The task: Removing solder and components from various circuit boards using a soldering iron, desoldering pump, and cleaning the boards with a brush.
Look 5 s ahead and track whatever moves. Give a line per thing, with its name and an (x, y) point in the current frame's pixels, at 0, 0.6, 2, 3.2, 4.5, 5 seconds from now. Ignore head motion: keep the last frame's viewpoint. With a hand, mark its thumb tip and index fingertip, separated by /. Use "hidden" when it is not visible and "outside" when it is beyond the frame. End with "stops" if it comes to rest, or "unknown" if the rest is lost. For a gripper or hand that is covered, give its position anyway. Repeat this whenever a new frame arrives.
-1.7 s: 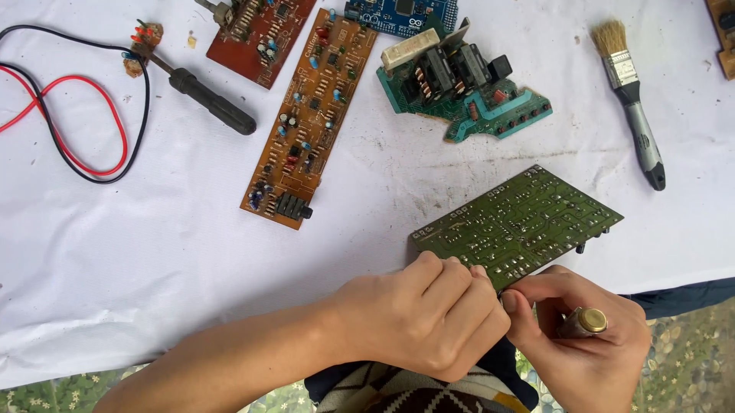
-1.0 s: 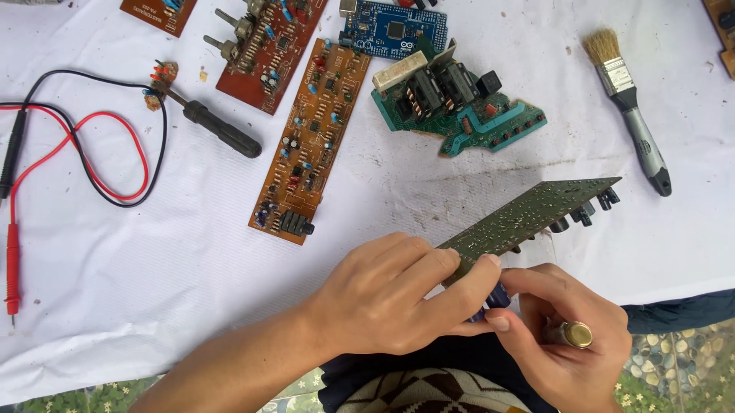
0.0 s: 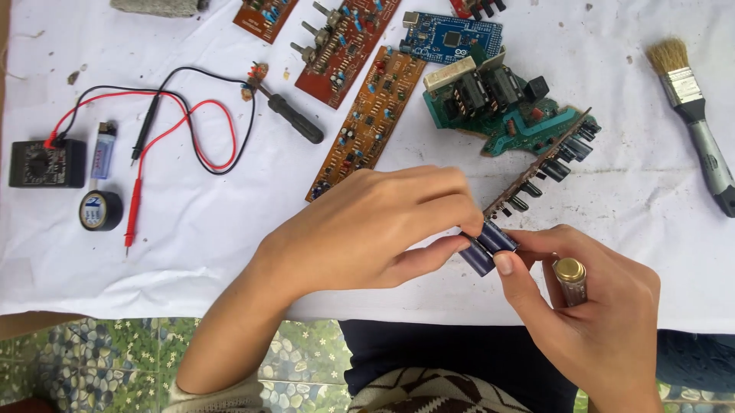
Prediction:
brown and green circuit board with large purple capacitors: (528, 184) (529, 186) (532, 201) (536, 194) (539, 199) (531, 211)
clear tester screwdriver with brass cap: (571, 281) (520, 291) (517, 283) (519, 267) (519, 275) (503, 278)
left hand: (463, 237)/(467, 232) (453, 238)/(451, 236) (455, 246)/(448, 254) (454, 251)/(450, 231) (438, 253)/(438, 251) (448, 256)/(447, 260)
right hand: (506, 251)/(513, 246) (450, 276)/(491, 226) (459, 272)/(496, 238) (470, 267)/(500, 231) (466, 271)/(500, 238) (456, 273)/(487, 240)

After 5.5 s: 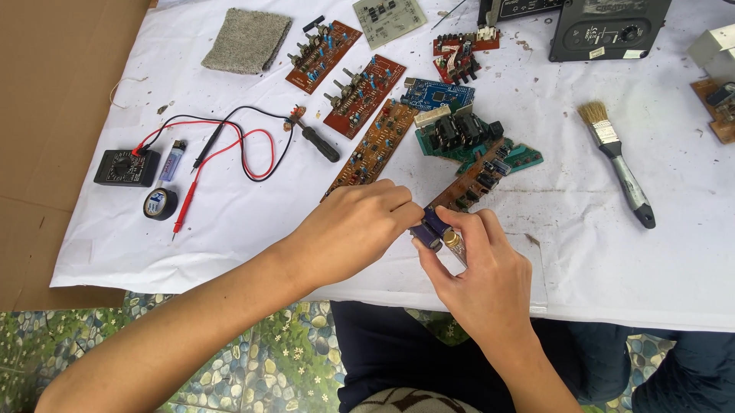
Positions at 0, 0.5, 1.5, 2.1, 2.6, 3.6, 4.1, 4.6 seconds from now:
brown and green circuit board with large purple capacitors: (466, 188) (472, 188) (455, 194) (452, 195) (463, 199) (456, 194) (451, 195) (459, 196)
clear tester screwdriver with brass cap: (455, 243) (457, 242) (440, 254) (449, 252) (450, 255) (449, 258) (455, 255) (455, 252)
left hand: (386, 219)/(396, 228) (401, 207)/(408, 225) (397, 236)/(392, 259) (405, 235)/(416, 218) (410, 239)/(420, 222) (391, 226)/(380, 225) (399, 241)/(396, 241) (421, 234)/(402, 248)
right hand: (420, 239)/(443, 213) (428, 244)/(448, 219) (422, 257)/(436, 228) (416, 256)/(438, 226) (424, 258)/(447, 231) (416, 255)/(442, 231) (417, 257)/(441, 231) (429, 260)/(446, 227)

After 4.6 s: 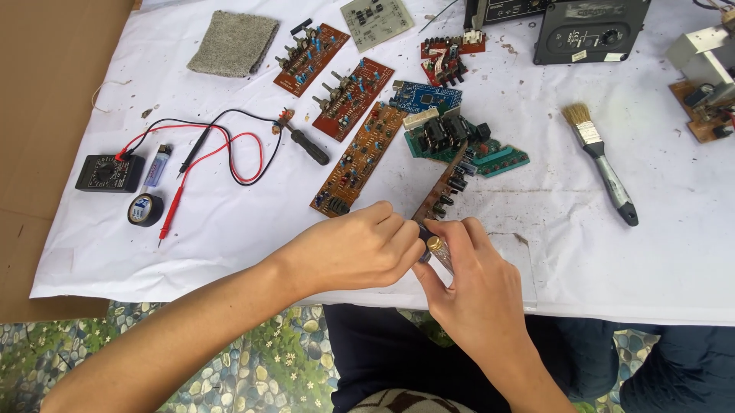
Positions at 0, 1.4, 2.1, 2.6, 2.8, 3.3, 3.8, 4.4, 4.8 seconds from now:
brown and green circuit board with large purple capacitors: (442, 197) (488, 194) (496, 221) (493, 220) (493, 224) (479, 218) (475, 223) (463, 226) (461, 218)
clear tester screwdriver with brass cap: (440, 252) (483, 247) (477, 270) (478, 268) (479, 271) (473, 275) (458, 279) (439, 290) (444, 284)
left hand: (406, 236)/(388, 249) (441, 227)/(460, 207) (433, 248)/(436, 245) (428, 250)/(431, 247) (433, 267)/(435, 248) (420, 269)/(427, 249) (386, 253)/(411, 264) (409, 270)/(402, 272) (368, 257)/(400, 266)
right hand: (415, 261)/(431, 228) (440, 244)/(465, 215) (435, 270)/(465, 244) (436, 274)/(464, 247) (434, 279)/(462, 254) (435, 278)/(460, 257) (426, 281)/(456, 264) (417, 293)/(444, 277) (417, 287)/(441, 264)

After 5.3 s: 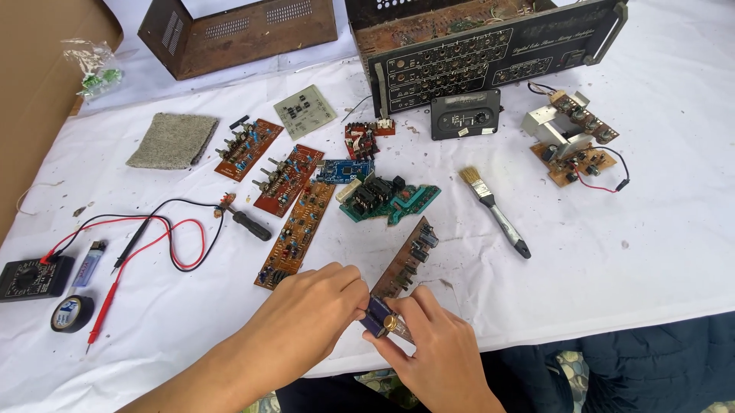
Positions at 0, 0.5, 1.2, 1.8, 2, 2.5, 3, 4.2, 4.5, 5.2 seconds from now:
brown and green circuit board with large purple capacitors: (402, 267) (402, 266) (416, 267) stops
clear tester screwdriver with brass cap: (399, 327) (406, 323) (418, 317) (419, 317) (412, 321) (415, 324) (419, 319) (410, 319) stops
left hand: (338, 306)/(350, 315) (358, 318)/(355, 315) (369, 297)/(363, 310) (362, 322)/(382, 299) (356, 313)/(371, 309) (353, 309)/(368, 310) (348, 304)/(376, 302) (344, 302)/(371, 300) (363, 310)/(365, 302) (361, 295)/(363, 293)
right hand: (367, 335)/(390, 308) (373, 328)/(391, 308) (383, 319)/(408, 310) (382, 322)/(406, 307) (377, 325)/(403, 311) (379, 325)/(402, 309) (384, 324)/(406, 307) (383, 322)/(406, 310) stops

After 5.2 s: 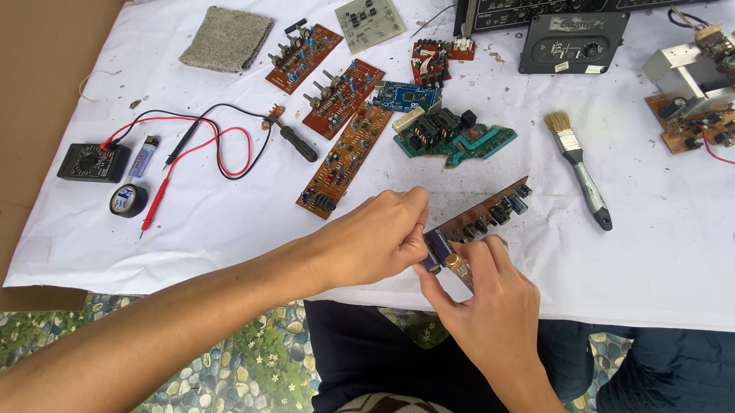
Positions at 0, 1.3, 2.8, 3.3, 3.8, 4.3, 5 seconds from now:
brown and green circuit board with large purple capacitors: (474, 219) (479, 233) (457, 188) (451, 186) (448, 183) (449, 186) (476, 185)
clear tester screwdriver with brass cap: (459, 268) (482, 284) (460, 112) (444, 112) (435, 103) (440, 105) (418, 110)
left hand: (408, 236)/(411, 234) (359, 140)/(343, 85) (432, 189)/(450, 172) (422, 193)/(445, 166) (420, 192)/(443, 163) (425, 191)/(444, 164) (415, 194)/(428, 186)
right hand: (424, 264)/(460, 264) (434, 283)/(470, 269) (482, 83)/(484, 88) (468, 81)/(461, 96) (460, 68)/(458, 82) (464, 71)/(464, 85) (417, 45)/(417, 80)

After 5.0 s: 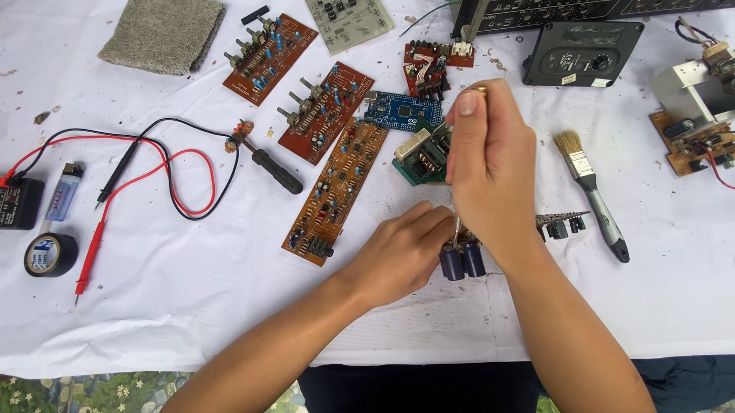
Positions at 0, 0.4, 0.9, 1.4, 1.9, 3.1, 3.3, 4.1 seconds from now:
brown and green circuit board with large purple capacitors: (505, 235) (473, 235) (500, 235) (501, 236) (503, 230) (438, 223) (430, 218) (472, 222)
clear tester screwdriver with brass cap: (462, 172) (508, 177) (503, 170) (500, 161) (513, 172) (561, 207) (571, 217) (550, 209)
left hand: (431, 241)/(448, 235) (433, 240)/(463, 216) (434, 238)/(461, 228) (434, 253)/(469, 228) (483, 280)/(465, 233) (449, 283)/(417, 222) (445, 276)/(410, 215) (439, 234)/(427, 198)
right hand: (470, 95)/(455, 129) (563, 135)/(531, 134) (543, 104)/(503, 122) (493, 135)/(480, 143) (514, 154)/(495, 145) (629, 154)/(594, 192) (627, 183)/(594, 209) (630, 185)/(568, 192)

